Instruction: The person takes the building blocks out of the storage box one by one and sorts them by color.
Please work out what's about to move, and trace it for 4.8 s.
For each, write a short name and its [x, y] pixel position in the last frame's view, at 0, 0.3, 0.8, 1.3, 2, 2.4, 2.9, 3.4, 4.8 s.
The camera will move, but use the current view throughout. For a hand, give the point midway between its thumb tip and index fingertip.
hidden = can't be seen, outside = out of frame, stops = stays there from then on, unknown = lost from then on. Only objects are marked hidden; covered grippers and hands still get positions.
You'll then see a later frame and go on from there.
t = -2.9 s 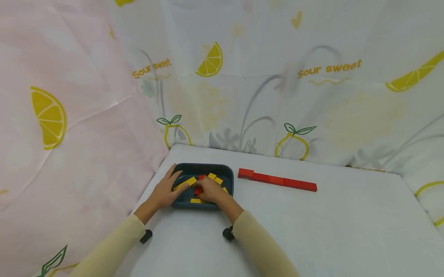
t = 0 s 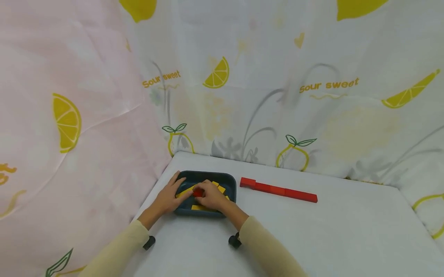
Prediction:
small red block: [198, 193] [203, 191] [219, 191] [254, 196] [297, 199] [316, 196] [329, 198] [324, 198] [322, 198]
right hand: [190, 196] [194, 193] [210, 194] [244, 197] [288, 200] [308, 199] [324, 200] [321, 200] [319, 200]

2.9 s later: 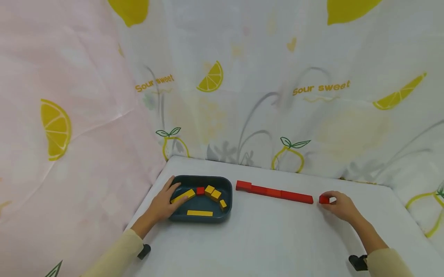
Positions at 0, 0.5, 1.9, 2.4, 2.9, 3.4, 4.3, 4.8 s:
right hand: [319, 202] [316, 202] [315, 201] [315, 201] [318, 202] [317, 194] [256, 189] [208, 200]

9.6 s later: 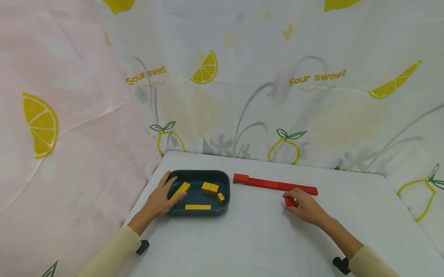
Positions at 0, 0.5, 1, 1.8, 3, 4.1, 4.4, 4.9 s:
small red cube: [289, 202] [317, 204] [328, 197] [323, 191] stops
right hand: [281, 205] [308, 208] [322, 200] [319, 194] [319, 194] [304, 180] [293, 180] [261, 186]

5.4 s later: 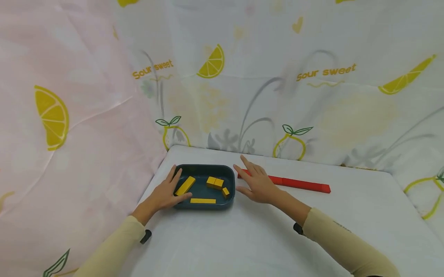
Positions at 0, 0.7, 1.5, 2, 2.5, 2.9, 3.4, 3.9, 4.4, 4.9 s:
long yellow block: [185, 185] [185, 185] [185, 186] [184, 187] [187, 179] [190, 176] [196, 175] [207, 172] [230, 174] [252, 188]
right hand: [232, 179] [185, 187] [183, 189] [182, 187] [183, 179] [185, 177] [193, 177] [204, 174] [227, 177] [250, 191]

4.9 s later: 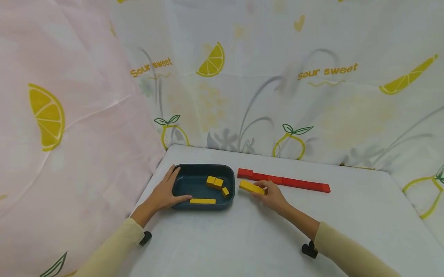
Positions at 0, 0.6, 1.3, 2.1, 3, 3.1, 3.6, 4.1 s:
right hand: [250, 191] [248, 198] [249, 197] [248, 197] [251, 195] [253, 191] [235, 183] [202, 186]

